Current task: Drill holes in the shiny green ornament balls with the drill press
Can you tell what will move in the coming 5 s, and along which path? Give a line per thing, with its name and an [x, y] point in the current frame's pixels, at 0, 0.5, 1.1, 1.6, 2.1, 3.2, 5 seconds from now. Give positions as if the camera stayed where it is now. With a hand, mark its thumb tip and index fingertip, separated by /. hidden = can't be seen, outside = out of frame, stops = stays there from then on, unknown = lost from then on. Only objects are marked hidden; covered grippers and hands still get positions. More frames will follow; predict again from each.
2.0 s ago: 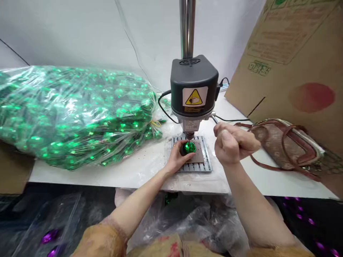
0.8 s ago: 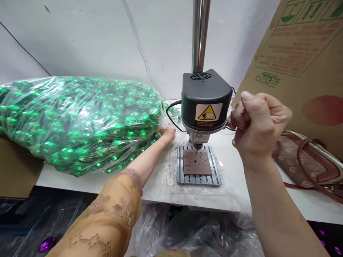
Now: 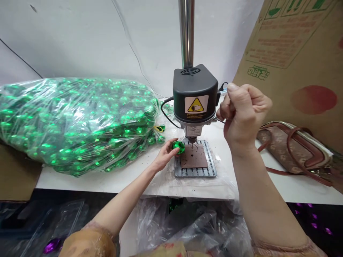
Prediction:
shiny green ornament ball: [179, 148] [189, 150] [193, 152] [193, 152] [193, 152] [193, 153] hidden
drill press feed lever: [221, 114] [223, 115] [222, 118] [219, 123] [218, 124] [218, 124] [220, 114]
left hand: [179, 148]/[178, 139] [194, 153]/[189, 144] [197, 159]/[192, 146] [197, 158]/[192, 146] [197, 159]/[192, 147] [197, 158]/[191, 146] [171, 129]/[171, 125]
right hand: [229, 82]/[235, 112] [235, 80]/[234, 112] [231, 91]/[237, 118] [232, 115]/[241, 136] [228, 127]/[237, 144] [230, 121]/[237, 142] [225, 83]/[233, 111]

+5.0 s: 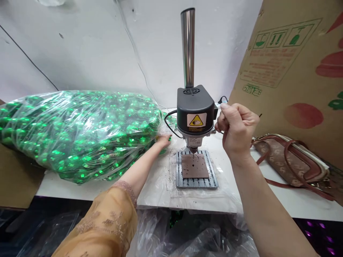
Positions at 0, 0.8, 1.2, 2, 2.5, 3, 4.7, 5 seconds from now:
shiny green ornament ball: [169, 139] [180, 154] [190, 156] [195, 161] [195, 162] [195, 161] hidden hidden
drill press feed lever: [218, 127] [219, 128] [220, 128] [219, 128] [219, 135] [218, 136] [221, 131] [222, 129]
translucent open plastic bag: [190, 236] [190, 236] [190, 236] [190, 236] [190, 236] [190, 236] hidden outside
left hand: [174, 138]/[173, 135] [179, 154]/[175, 148] [192, 160]/[188, 150] [198, 167]/[192, 155] stops
right hand: [221, 103]/[229, 125] [222, 102]/[230, 124] [224, 101]/[231, 124] [224, 102]/[231, 124] [228, 126]/[235, 145] [226, 139]/[235, 155] [224, 98]/[235, 117] [225, 98]/[234, 112]

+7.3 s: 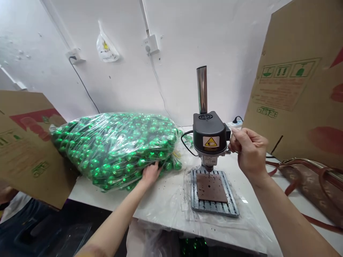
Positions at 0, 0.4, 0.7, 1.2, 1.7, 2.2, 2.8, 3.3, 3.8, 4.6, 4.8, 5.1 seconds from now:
shiny green ornament ball: [177, 166] [177, 166] [178, 163] [181, 160] [185, 156] [175, 171] [185, 174] [194, 178] [198, 176] [207, 177] [210, 179] [211, 180]

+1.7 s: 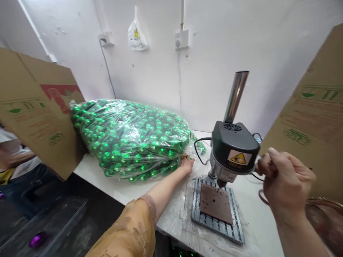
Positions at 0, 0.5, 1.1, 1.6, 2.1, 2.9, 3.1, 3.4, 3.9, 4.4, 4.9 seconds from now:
shiny green ornament ball: [191, 160] [181, 173] [191, 179] [200, 185] [204, 185] [214, 189] [217, 191] stops
drill press feed lever: [259, 169] [259, 169] [262, 169] [264, 169] [263, 169] [266, 168] [264, 168] [264, 168] [260, 177] [257, 177] [257, 178]
left hand: [191, 164]/[194, 161] [177, 167]/[181, 165] [186, 172]/[190, 171] [196, 179]/[197, 177] [204, 181]/[202, 174] [216, 193]/[213, 181] [220, 199]/[216, 184] [224, 204]/[219, 187] stops
right hand: [267, 148]/[274, 173] [265, 151]/[274, 172] [271, 148]/[278, 170] [275, 147]/[281, 170] [275, 146]/[279, 169] [276, 146]/[281, 168] [276, 146]/[281, 169] [276, 145]/[281, 169] [275, 173]/[283, 197] [270, 184]/[280, 204] [267, 190]/[278, 210]

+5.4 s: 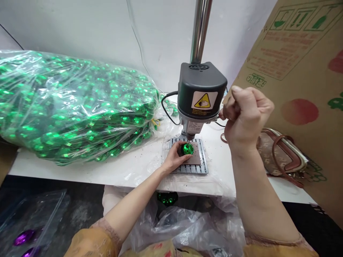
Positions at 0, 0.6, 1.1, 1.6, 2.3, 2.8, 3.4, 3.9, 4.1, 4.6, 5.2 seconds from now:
shiny green ornament ball: hidden hidden hidden hidden hidden hidden [157, 124] [162, 139] [166, 143] [174, 144] [183, 145]
translucent open plastic bag: [181, 220] [186, 226] [183, 237] [186, 230] stops
left hand: [192, 154]/[187, 144] [179, 239]/[184, 214] [199, 216]/[200, 209] unknown
right hand: [234, 88]/[238, 114] [235, 84]/[242, 104] [234, 90]/[238, 110] [234, 88]/[238, 111] [233, 86]/[235, 112] [235, 84]/[236, 112] [236, 84]/[238, 112] [236, 86]/[238, 112] [236, 87]/[238, 113] [237, 84]/[241, 111] [248, 78]/[242, 110]

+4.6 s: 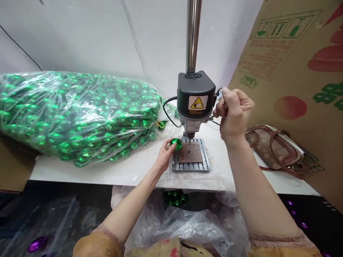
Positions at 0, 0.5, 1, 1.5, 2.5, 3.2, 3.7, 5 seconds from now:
shiny green ornament ball: [176, 144] [185, 144] [189, 149] [189, 148] [190, 148] [190, 148] [186, 179] hidden
drill press feed lever: [217, 112] [217, 113] [216, 113] [215, 114] [213, 122] [214, 120] [215, 107] [214, 104]
left hand: [176, 143]/[174, 139] [188, 147]/[184, 140] [193, 154]/[189, 143] [194, 153]/[189, 144] [194, 153]/[189, 144] [194, 153]/[188, 144] [190, 186]/[187, 177] [172, 124]/[172, 125]
right hand: [222, 88]/[228, 109] [228, 83]/[229, 108] [232, 82]/[230, 107] [228, 86]/[230, 110] [221, 123]/[228, 138] [221, 111]/[228, 129] [217, 80]/[225, 90] [213, 78]/[222, 95]

